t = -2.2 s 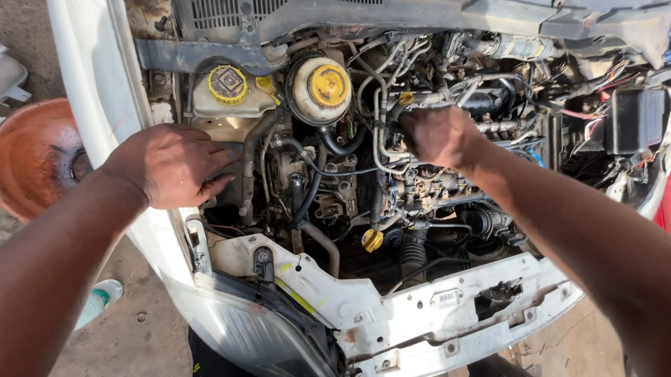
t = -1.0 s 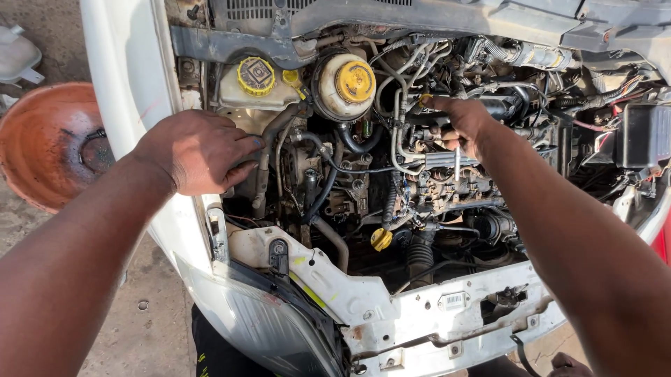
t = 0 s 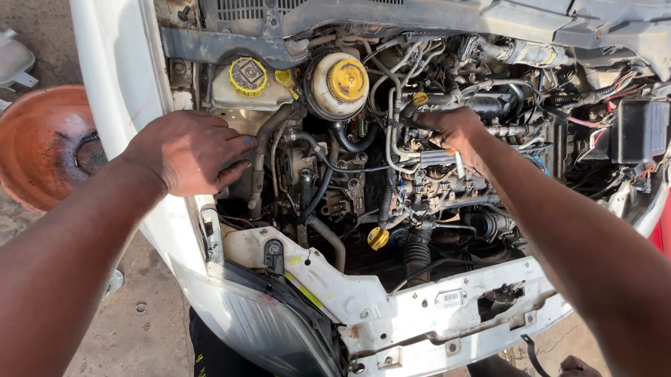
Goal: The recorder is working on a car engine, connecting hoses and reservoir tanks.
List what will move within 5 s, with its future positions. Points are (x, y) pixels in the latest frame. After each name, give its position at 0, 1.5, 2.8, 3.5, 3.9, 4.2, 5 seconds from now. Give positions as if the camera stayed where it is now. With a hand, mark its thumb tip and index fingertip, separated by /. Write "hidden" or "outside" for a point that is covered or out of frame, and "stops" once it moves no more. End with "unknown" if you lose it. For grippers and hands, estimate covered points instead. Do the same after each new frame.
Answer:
socket driver with dark handle: (457, 155) (428, 114) (425, 122) (428, 123) (470, 149) (471, 275) (429, 318)
left hand: (240, 166)/(243, 139) (240, 161)/(241, 136) (240, 161)/(238, 139) (243, 158)/(239, 135) (232, 156)/(229, 129) (217, 154)/(220, 121) (208, 151)/(212, 116)
right hand: (422, 122)/(426, 132) (420, 135)/(425, 123) (434, 140)/(431, 131) (416, 130)/(424, 123) (465, 155)/(472, 150) (455, 284)/(466, 284) (412, 320)/(428, 314)

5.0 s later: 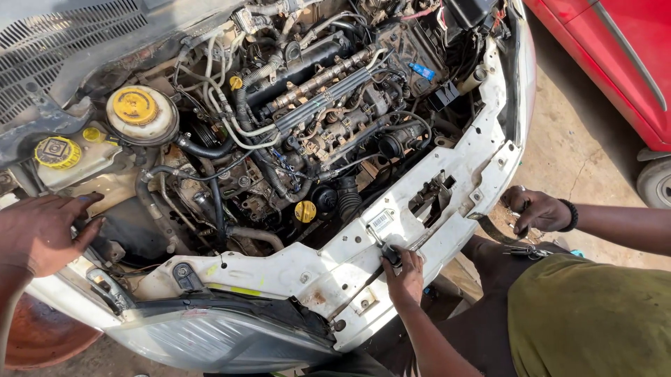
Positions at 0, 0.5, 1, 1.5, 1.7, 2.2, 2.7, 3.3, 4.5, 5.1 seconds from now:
socket driver with dark handle: (386, 249) (398, 264) stops
curved metal clamp bracket: (497, 232) (510, 246) (469, 261) (390, 252) (395, 256) (424, 271) (325, 268) (259, 218) (239, 188) (221, 157)
round fluid reservoir with yellow cap: (142, 113) (142, 113) (158, 124) (177, 122) (177, 123) (183, 125) (180, 130) (178, 121) stops
left hand: (99, 223)/(91, 196) (116, 215)/(104, 188) (178, 158)/(130, 91) (187, 149)/(162, 93) (189, 146)/(162, 96) (184, 136)/(169, 89) (169, 141)/(198, 118) (163, 131)/(198, 104) (172, 133)/(207, 107) (169, 133)/(204, 107)
right hand: (382, 261)/(394, 248) (543, 280)/(513, 256) (494, 254)/(485, 253) (388, 238)/(392, 239) (390, 241)/(392, 246) (414, 257)/(422, 257) (307, 275)/(312, 269) (237, 226)/(243, 218) (194, 198)/(202, 190) (189, 173)/(196, 161)

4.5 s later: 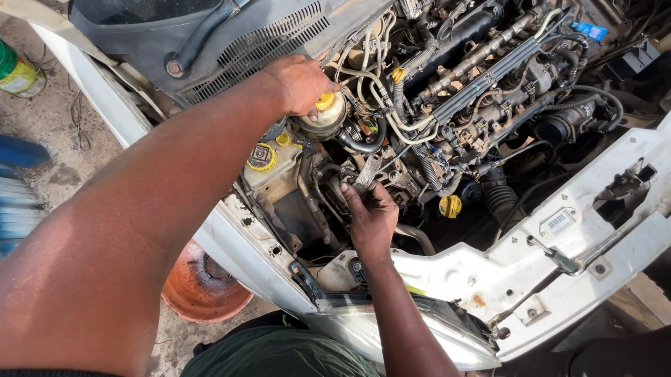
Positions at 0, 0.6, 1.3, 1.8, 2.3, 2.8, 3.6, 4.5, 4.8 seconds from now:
curved metal clamp bracket: (366, 175) (338, 143) (337, 130) (335, 134) (333, 142) (324, 130) (322, 130) (318, 123) (322, 124)
left hand: (313, 122)/(342, 91) (310, 123)/(339, 92) (307, 125)/(337, 92) (307, 124)/(337, 93) (306, 125)/(335, 92) (307, 127)/(335, 93) (307, 126)/(335, 94) (308, 119)/(336, 90) (308, 109)/(335, 88)
right hand: (344, 188)/(348, 179) (329, 162)/(333, 150) (330, 151)/(328, 139) (334, 152)/(334, 139) (347, 143)/(347, 130) (342, 119)/(334, 109) (339, 119)/(333, 107) (332, 120)/(327, 111) (345, 124)/(333, 111)

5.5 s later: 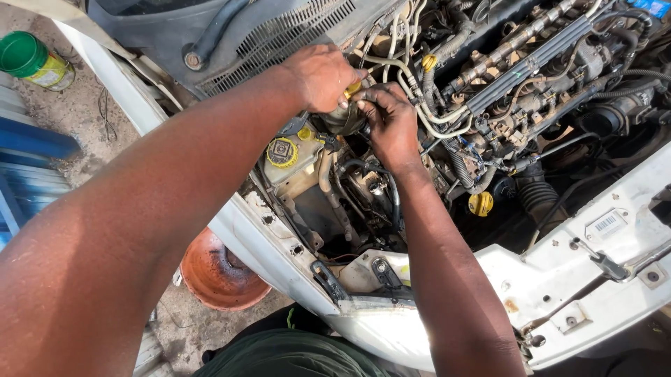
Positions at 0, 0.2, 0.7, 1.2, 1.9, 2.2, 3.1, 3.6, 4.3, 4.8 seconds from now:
curved metal clamp bracket: (347, 115) (350, 109) (357, 119) (352, 124) (354, 158) (360, 171) (364, 146) (343, 125) (351, 122) (350, 125)
round fluid reservoir with yellow cap: (343, 101) (342, 96) (345, 99) (349, 101) (356, 106) (342, 105) (398, 96) stops
left hand: (341, 106)/(361, 76) (339, 107)/(360, 76) (337, 109)/(361, 76) (343, 108)/(361, 74) (358, 102)/(376, 73) (371, 117)/(384, 82) (413, 100)/(440, 78) (423, 92)/(447, 70) (424, 94)/(444, 73) (424, 95)/(442, 74)
right hand: (356, 106)/(352, 95) (349, 106)/(350, 98) (346, 125)/(375, 102) (355, 122)/(389, 100) (365, 145)/(399, 122) (372, 158)/(407, 139) (362, 145)/(366, 137) (331, 126)/(340, 129) (343, 117)/(340, 128) (341, 119)/(343, 129)

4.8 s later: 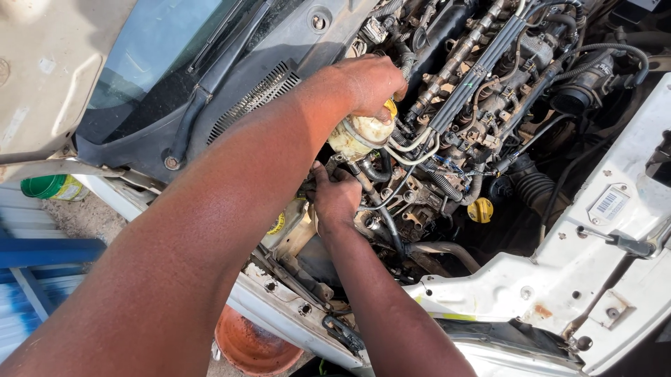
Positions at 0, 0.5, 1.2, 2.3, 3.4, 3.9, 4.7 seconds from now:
curved metal clamp bracket: (327, 165) (317, 188) (341, 177) (330, 178) (345, 159) (347, 161) (329, 179)
round fluid reservoir with yellow cap: (364, 128) (352, 141) (352, 136) (323, 151) (319, 152) (320, 154) (307, 169)
left hand: (386, 124)/(400, 100) (365, 138)/(386, 122) (371, 142)/(371, 111) (325, 154)/(339, 134) (337, 185)/(332, 129) (338, 184)/(339, 131) (331, 190)/(324, 137)
right hand: (315, 163)/(322, 170) (325, 174)/(324, 177) (326, 173)/(330, 176) (341, 176)/(336, 176) (348, 140)/(348, 131) (355, 140)/(359, 136) (346, 167)/(319, 174)

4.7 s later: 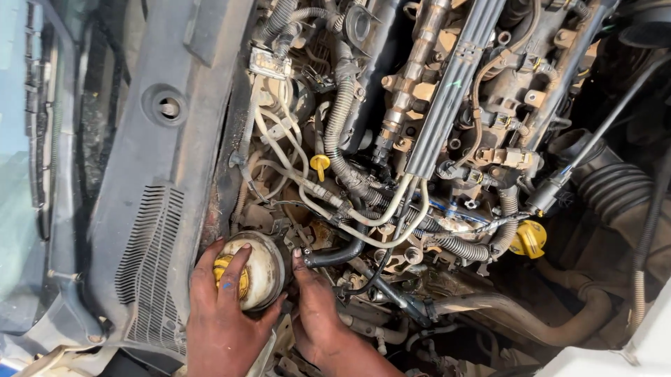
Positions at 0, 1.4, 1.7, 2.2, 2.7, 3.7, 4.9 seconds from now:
curved metal clamp bracket: (286, 270) hidden (271, 275) (267, 259) (248, 276) (263, 251) (263, 277)
round fluid reservoir with yellow cap: (250, 272) (257, 266) (248, 247) (239, 237) (217, 261) stops
left hand: (283, 296)/(247, 243) (283, 300)/(233, 247) (295, 329)/(245, 330) (268, 287)/(273, 272) (255, 287)/(254, 272) (262, 264)/(269, 266) (299, 316)/(276, 303)
right hand: (302, 251)/(277, 260) (293, 308)/(267, 245) (277, 273)/(248, 221) (270, 270)/(239, 217) (245, 281)/(196, 238) (258, 241)/(236, 216) (268, 228)/(268, 215)

